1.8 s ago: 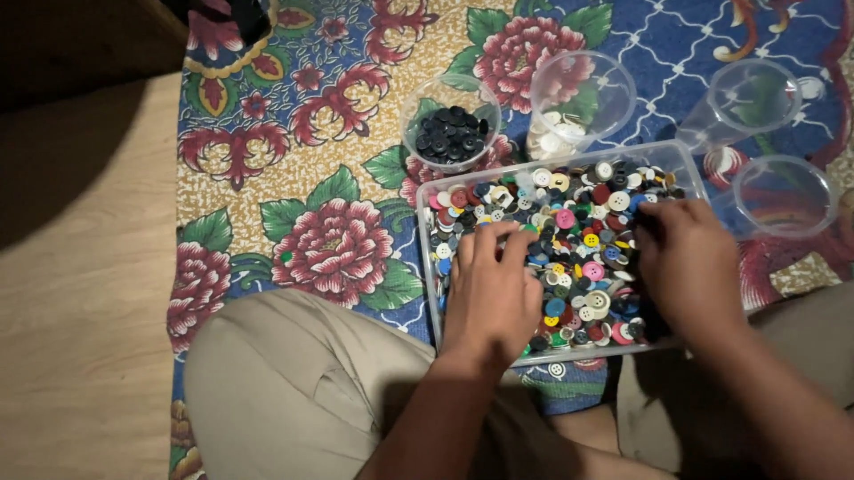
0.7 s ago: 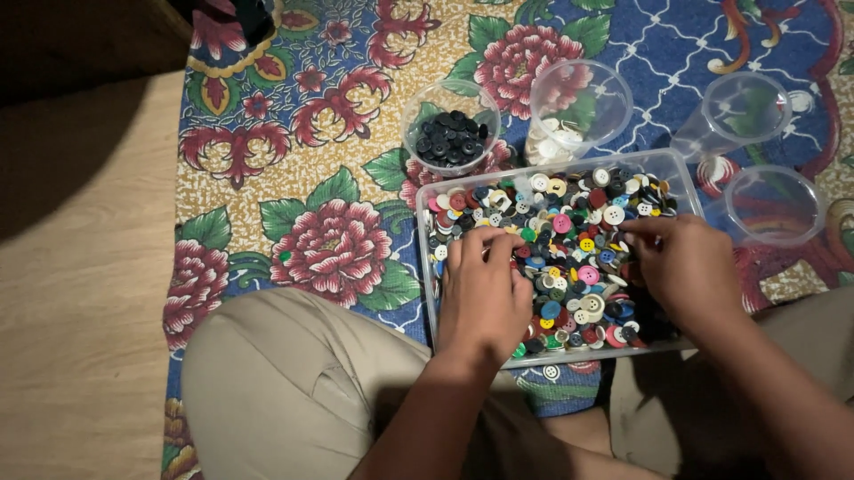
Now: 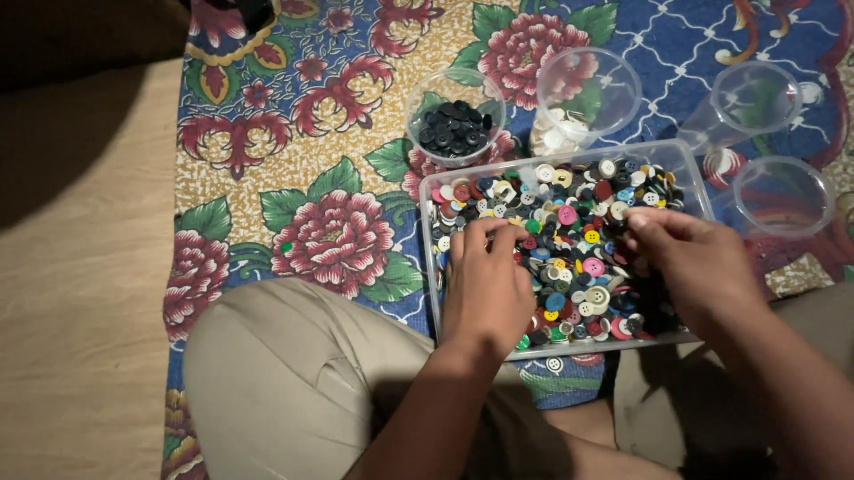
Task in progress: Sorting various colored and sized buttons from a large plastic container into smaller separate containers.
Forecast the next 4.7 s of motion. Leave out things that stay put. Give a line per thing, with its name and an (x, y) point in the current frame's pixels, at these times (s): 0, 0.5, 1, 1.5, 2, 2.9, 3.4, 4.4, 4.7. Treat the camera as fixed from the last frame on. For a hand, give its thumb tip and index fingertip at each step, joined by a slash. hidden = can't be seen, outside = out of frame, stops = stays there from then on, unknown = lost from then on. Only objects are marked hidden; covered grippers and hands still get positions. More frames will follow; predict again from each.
white four-hole button: (621, 211) (621, 211) (621, 211) (621, 211) (634, 211) (626, 206) (617, 177) hidden hidden
left hand: (512, 274)/(525, 239) (543, 260)/(546, 228) (583, 214)/(583, 213) (597, 210)/(599, 199) (592, 216)/(590, 217) (557, 222)/(560, 216) (500, 162)/(510, 158) (530, 271)/(523, 227) (515, 259)/(516, 246)
right hand: (641, 221)/(625, 221) (615, 225)/(618, 220) (643, 229)/(636, 214) (623, 235)/(629, 231) (639, 221)/(648, 211) (634, 215)/(633, 215) (635, 183)/(614, 174) (597, 221)/(608, 190) (550, 268)/(548, 233)

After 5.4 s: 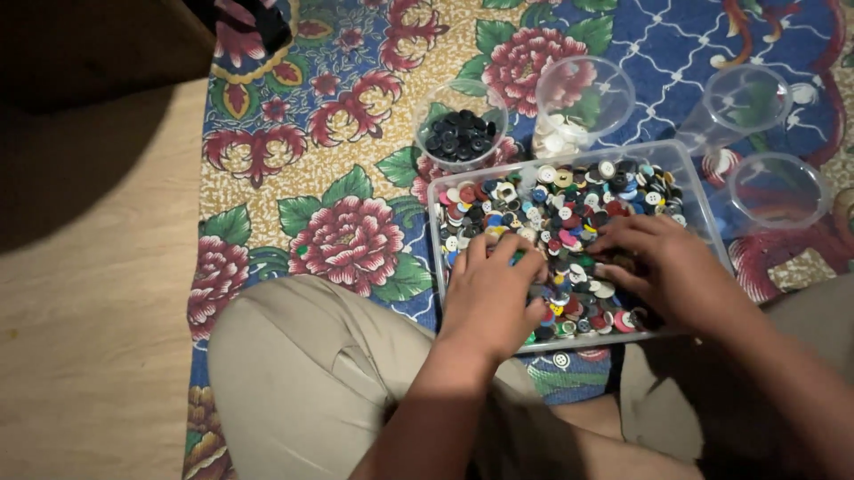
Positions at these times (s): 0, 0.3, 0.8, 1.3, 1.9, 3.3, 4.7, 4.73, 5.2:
left hand: (533, 306)/(535, 282) (519, 295)/(529, 287) (528, 274)/(532, 258) (506, 267)/(515, 250) (537, 265)/(536, 260) (536, 256)/(536, 248) stops
right hand: (606, 277)/(598, 253) (561, 292)/(561, 251) (601, 256)/(603, 220) (627, 250)/(616, 233) (566, 276)/(562, 260) (640, 240)/(620, 209) (608, 213)/(599, 191) (608, 213)/(597, 186) (611, 206)/(612, 194)

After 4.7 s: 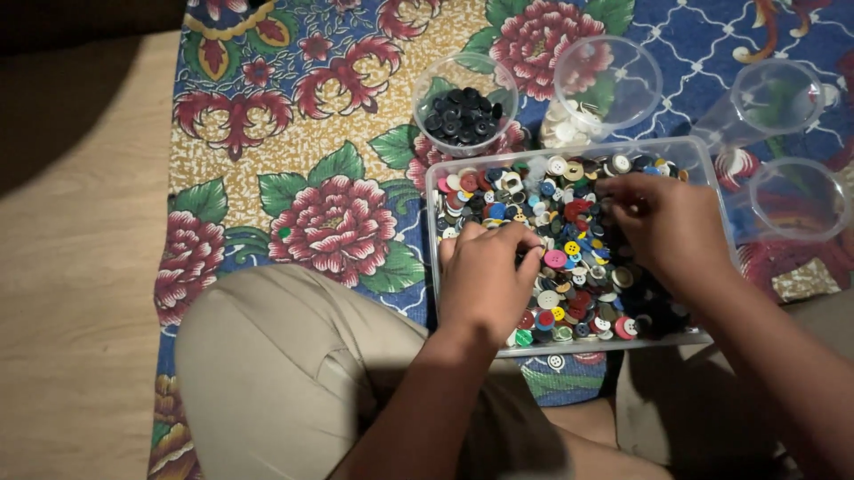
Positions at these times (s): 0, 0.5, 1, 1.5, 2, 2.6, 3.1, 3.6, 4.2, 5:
left hand: (535, 258)/(534, 249) (534, 259)/(536, 248) (536, 257)/(535, 250) (535, 257)/(536, 249) (536, 252)/(535, 244) (516, 240)/(518, 229) (455, 128)/(457, 122) (536, 263)/(532, 220) (525, 269)/(526, 243) (536, 273)/(531, 242)
right hand: (614, 214)/(605, 185) (617, 206)/(618, 194) (616, 212)/(612, 197) (566, 189)/(567, 157) (596, 201)/(589, 209) (656, 111)/(630, 108) (621, 251)/(602, 218) (553, 279)/(547, 223) (606, 243)/(601, 191) (619, 241)/(629, 218)

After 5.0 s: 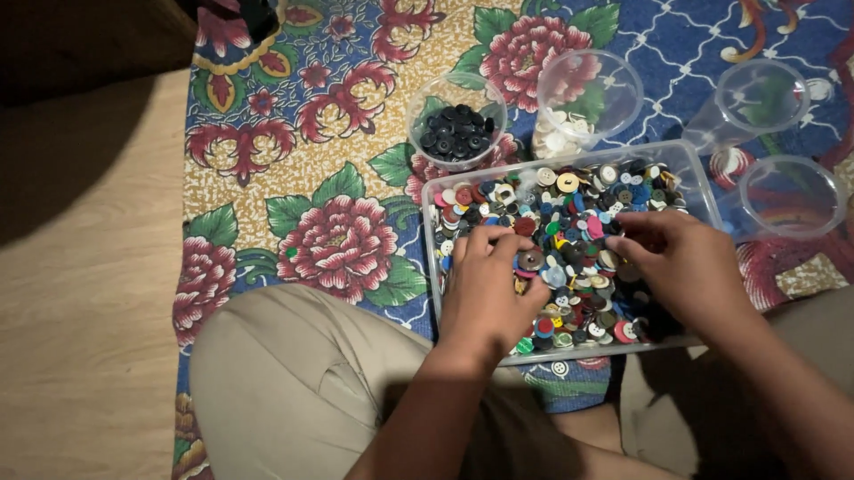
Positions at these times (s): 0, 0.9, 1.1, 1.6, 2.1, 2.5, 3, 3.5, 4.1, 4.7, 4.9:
left hand: (534, 284)/(529, 253) (546, 274)/(501, 211) (547, 275)/(502, 212) (549, 280)/(514, 207) (556, 283)/(544, 260) (538, 273)/(517, 225) (547, 286)/(528, 237) (550, 285)/(532, 236) (549, 280)/(536, 242) (574, 280)/(570, 264) (598, 286)/(594, 263)
right hand: (619, 248)/(628, 224) (642, 261)/(585, 234) (656, 219)/(634, 160) (626, 287)/(569, 244) (529, 224)/(520, 202) (597, 267)/(581, 256) (607, 236)/(578, 210) (582, 216)/(555, 182) (657, 274)/(589, 241) (692, 284)/(644, 243) (675, 285)/(639, 272)

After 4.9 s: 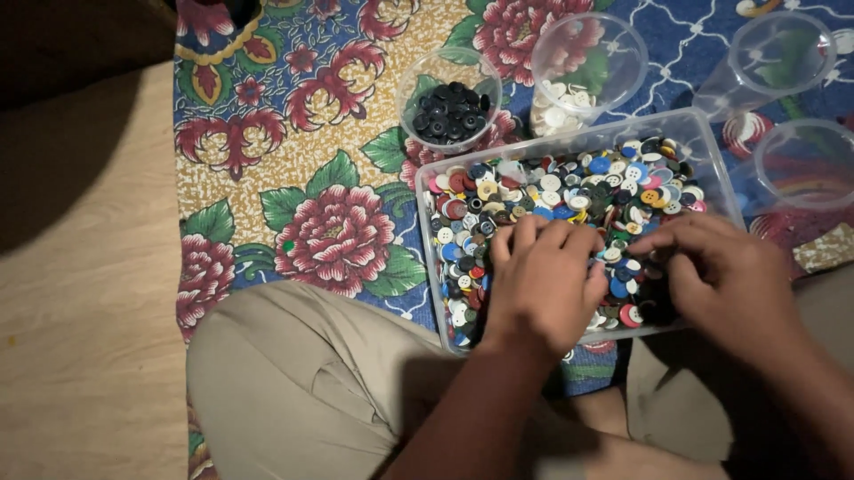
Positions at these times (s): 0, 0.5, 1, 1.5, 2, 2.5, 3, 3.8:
left hand: (597, 268)/(592, 243) (564, 283)/(556, 256) (618, 294)/(619, 286) (581, 305)/(588, 290) (580, 294)/(581, 282) (580, 306)/(567, 286) (543, 257)/(540, 242) (535, 258)/(536, 243)
right hand: (682, 263)/(642, 250) (656, 260)/(652, 243) (708, 229)/(688, 213) (631, 268)/(635, 239) (651, 252)/(658, 229) (607, 259)/(600, 235) (585, 279)/(582, 259) (713, 222)/(674, 208)

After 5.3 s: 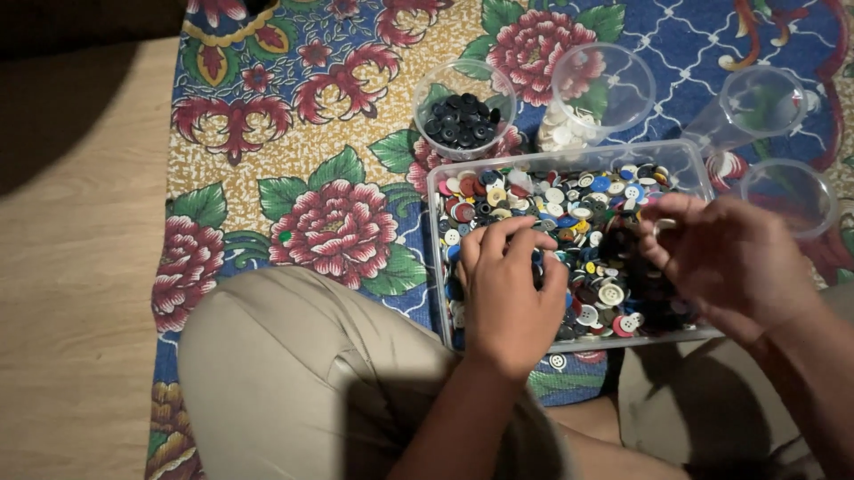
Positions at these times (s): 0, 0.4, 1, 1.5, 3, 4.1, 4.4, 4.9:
bunch of small white buttons: hidden hidden (625, 222) (642, 167) hidden hidden hidden hidden
left hand: (552, 262)/(551, 250) (551, 262)/(551, 249) (544, 265)/(546, 251) (543, 264)/(547, 252) (551, 282)/(536, 232) (567, 254)/(574, 212) (576, 222)/(581, 193) (578, 224)/(580, 199)
right hand: (702, 217)/(655, 203) (607, 262)/(613, 241) (646, 219)/(625, 231) (685, 158)/(645, 141) (593, 293)/(563, 231) (597, 314)/(577, 244) (672, 282)/(652, 225) (674, 276)/(656, 227)

